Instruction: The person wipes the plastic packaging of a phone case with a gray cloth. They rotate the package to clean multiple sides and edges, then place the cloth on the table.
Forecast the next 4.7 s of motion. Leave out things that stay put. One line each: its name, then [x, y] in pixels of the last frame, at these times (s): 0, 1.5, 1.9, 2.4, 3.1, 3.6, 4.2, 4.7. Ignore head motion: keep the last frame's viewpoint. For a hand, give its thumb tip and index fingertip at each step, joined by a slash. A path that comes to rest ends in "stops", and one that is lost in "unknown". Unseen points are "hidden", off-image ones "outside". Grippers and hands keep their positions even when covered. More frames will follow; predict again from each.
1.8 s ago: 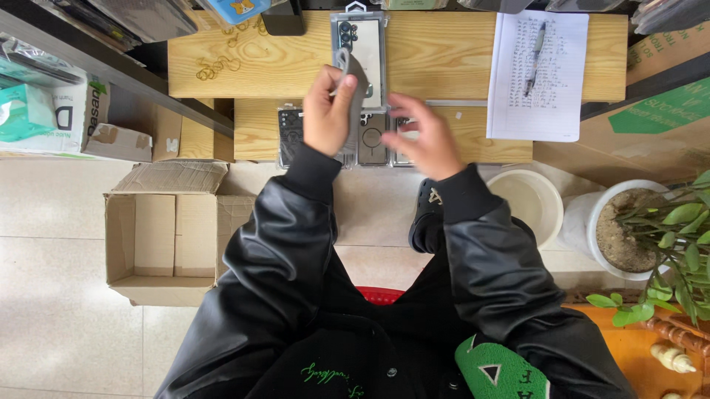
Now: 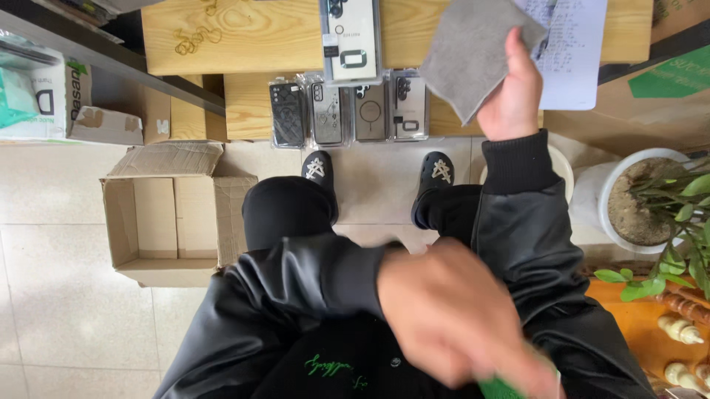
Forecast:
gray cloth: [475, 53] [416, 142] [429, 138] [424, 190] [394, 129] [427, 61] [411, 63] [437, 75]
phone case in clear plastic box: [409, 107] [409, 107] [425, 97] [355, 151] [298, 49] [382, 91] [379, 109] [365, 84]
left hand: [457, 384]/[543, 383] outside outside outside [270, 53]/[320, 14] [375, 80]/[378, 43] [384, 92]/[393, 64] [353, 72]/[380, 62]
right hand: [520, 33]/[491, 23] [427, 125]/[428, 135] [444, 113]/[445, 126] [435, 168]/[430, 170] [429, 106]/[416, 114] [419, 108]/[430, 52] [384, 127]/[388, 71] [476, 59]/[455, 41]

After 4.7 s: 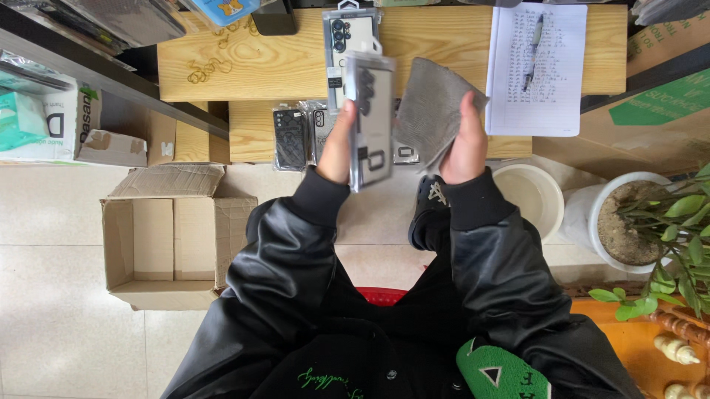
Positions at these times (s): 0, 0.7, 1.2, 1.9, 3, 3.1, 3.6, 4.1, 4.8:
gray cloth: [433, 111] [414, 104] [379, 140] [427, 120] [375, 143] [364, 154] [385, 161] [427, 151] [424, 135]
phone case in clear plastic box: [371, 122] [395, 156] [385, 129] [362, 115] [380, 128] [367, 118] [304, 91] [399, 113] [392, 114]
left hand: [355, 108]/[379, 98] [394, 131]/[413, 108] [352, 111]/[390, 99] [343, 96]/[350, 76] [357, 112]/[388, 110] [336, 101]/[384, 99] [263, 92]/[308, 62] [417, 164]/[381, 77] [409, 162]/[374, 78]
right hand: [467, 98]/[447, 81] [408, 139]/[422, 86] [360, 183]/[359, 134] [449, 113]/[443, 96] [360, 189]/[349, 142] [350, 205]/[334, 160] [406, 169]/[408, 146] [435, 175]/[420, 144] [430, 148]/[404, 125]

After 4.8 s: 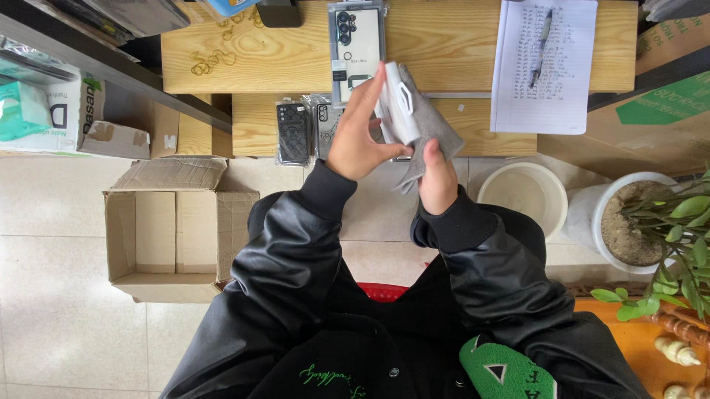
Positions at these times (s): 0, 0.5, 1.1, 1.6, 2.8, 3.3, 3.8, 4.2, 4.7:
gray cloth: [429, 131] [437, 125] [468, 103] [378, 140] [465, 107] [403, 164] [435, 139] [452, 114] [397, 150]
phone case in clear plastic box: [397, 109] [411, 133] [398, 142] [380, 126] [404, 149] [359, 110] [356, 101] [401, 134] [314, 93]
left hand: [413, 158]/[380, 71] [417, 184]/[400, 92] [377, 128]/[392, 102] [350, 90]/[390, 99] [379, 115]/[379, 81] [326, 92]/[325, 67] [317, 86]/[298, 57] [373, 119]/[359, 83] [271, 89]/[250, 66]
right hand: [435, 144]/[409, 120] [443, 128]/[415, 102] [477, 129]/[474, 97] [357, 199]/[343, 151] [464, 139]/[467, 78] [420, 196]/[385, 153] [485, 145]/[456, 125] [455, 140]/[456, 120] [398, 155]/[383, 124]

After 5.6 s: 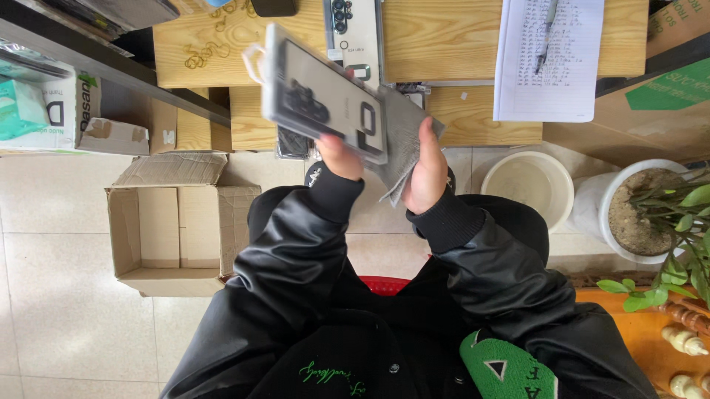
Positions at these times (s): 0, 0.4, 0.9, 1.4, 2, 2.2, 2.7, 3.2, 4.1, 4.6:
gray cloth: [402, 139] [405, 152] [391, 165] [383, 161] [396, 159] [384, 169] [380, 171] [375, 146] [457, 92] [405, 140]
phone case in clear plastic box: [327, 100] [331, 111] [309, 118] [271, 91] [331, 122] [307, 115] [277, 114] [348, 88] [409, 159] [354, 95]
left hand: [329, 141]/[326, 79] [348, 164]/[323, 87] [329, 171]/[299, 88] [274, 133]/[260, 71] [348, 173]/[308, 99] [335, 165]/[291, 97] [313, 153]/[258, 85] [310, 90]/[365, 67] [412, 146]/[436, 123] [319, 81]/[375, 78]
right hand: [432, 124]/[394, 104] [432, 131]/[401, 115] [421, 143]/[375, 129] [421, 144]/[385, 138] [412, 149]/[383, 131] [402, 156]/[376, 144] [408, 159]/[389, 152] [372, 201]/[349, 152] [453, 117]/[451, 68] [404, 171]/[392, 119]

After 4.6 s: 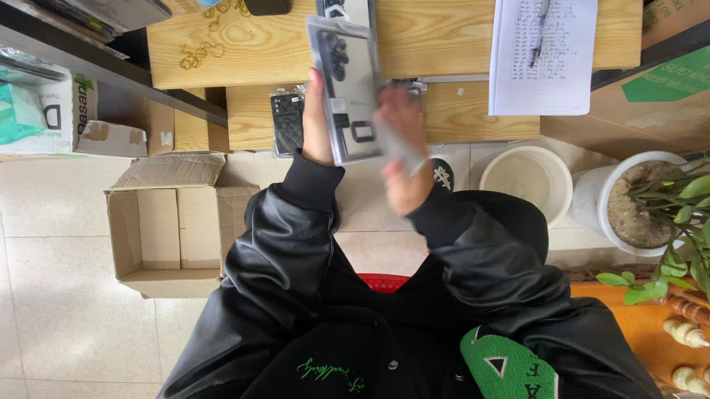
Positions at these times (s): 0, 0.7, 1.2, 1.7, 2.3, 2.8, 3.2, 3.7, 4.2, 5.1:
gray cloth: [399, 135] [425, 97] [457, 78] [390, 151] [427, 103] [427, 101] [368, 147] [444, 93] [450, 96] [366, 127]
phone case in clear plastic box: [347, 91] [401, 151] [412, 155] [336, 88] [393, 130] [375, 105] [341, 77] [404, 134] [404, 134] [363, 92]
left hand: [311, 78]/[368, 74] [400, 131]/[423, 130] [406, 147]/[433, 124] [328, 83]/[316, 54] [394, 122]/[380, 85] [373, 104]/[352, 72] [337, 89]/[320, 59] [404, 137]/[393, 91] [410, 145]/[405, 86] [326, 92]/[373, 80]
right hand: [399, 166]/[386, 115] [414, 137]/[419, 85] [476, 90]/[466, 49] [407, 184]/[362, 123] [427, 131]/[416, 86] [450, 130]/[435, 107] [379, 184]/[359, 136] [446, 133]/[442, 70] [473, 114]/[464, 69] [352, 178]/[342, 130]

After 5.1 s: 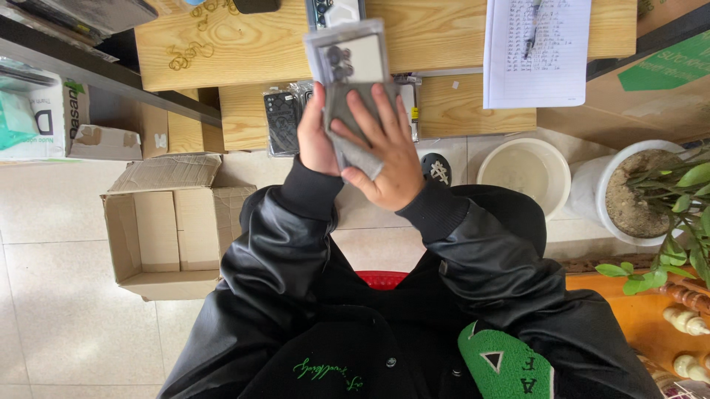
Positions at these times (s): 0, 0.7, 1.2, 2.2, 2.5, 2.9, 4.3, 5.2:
gray cloth: [357, 124] [424, 84] [419, 99] [401, 115] [392, 136] [428, 86] [348, 136] [378, 93]
phone case in clear plastic box: [353, 89] [336, 85] [367, 95] [317, 70] [332, 86] [342, 108] [337, 104] [373, 157]
left hand: [316, 90]/[363, 76] [302, 76]/[326, 59] [336, 95]/[351, 76] [273, 78]/[279, 43] [293, 76]/[289, 52] [330, 106]/[341, 62] [285, 83]/[351, 60] [368, 107]/[383, 83]
right hand: [344, 177]/[333, 127] [457, 87]/[436, 75] [422, 106]/[409, 76] [400, 110]/[400, 95] [368, 139]/[366, 110] [446, 100]/[434, 79] [337, 183]/[319, 148] [375, 152]/[360, 100]

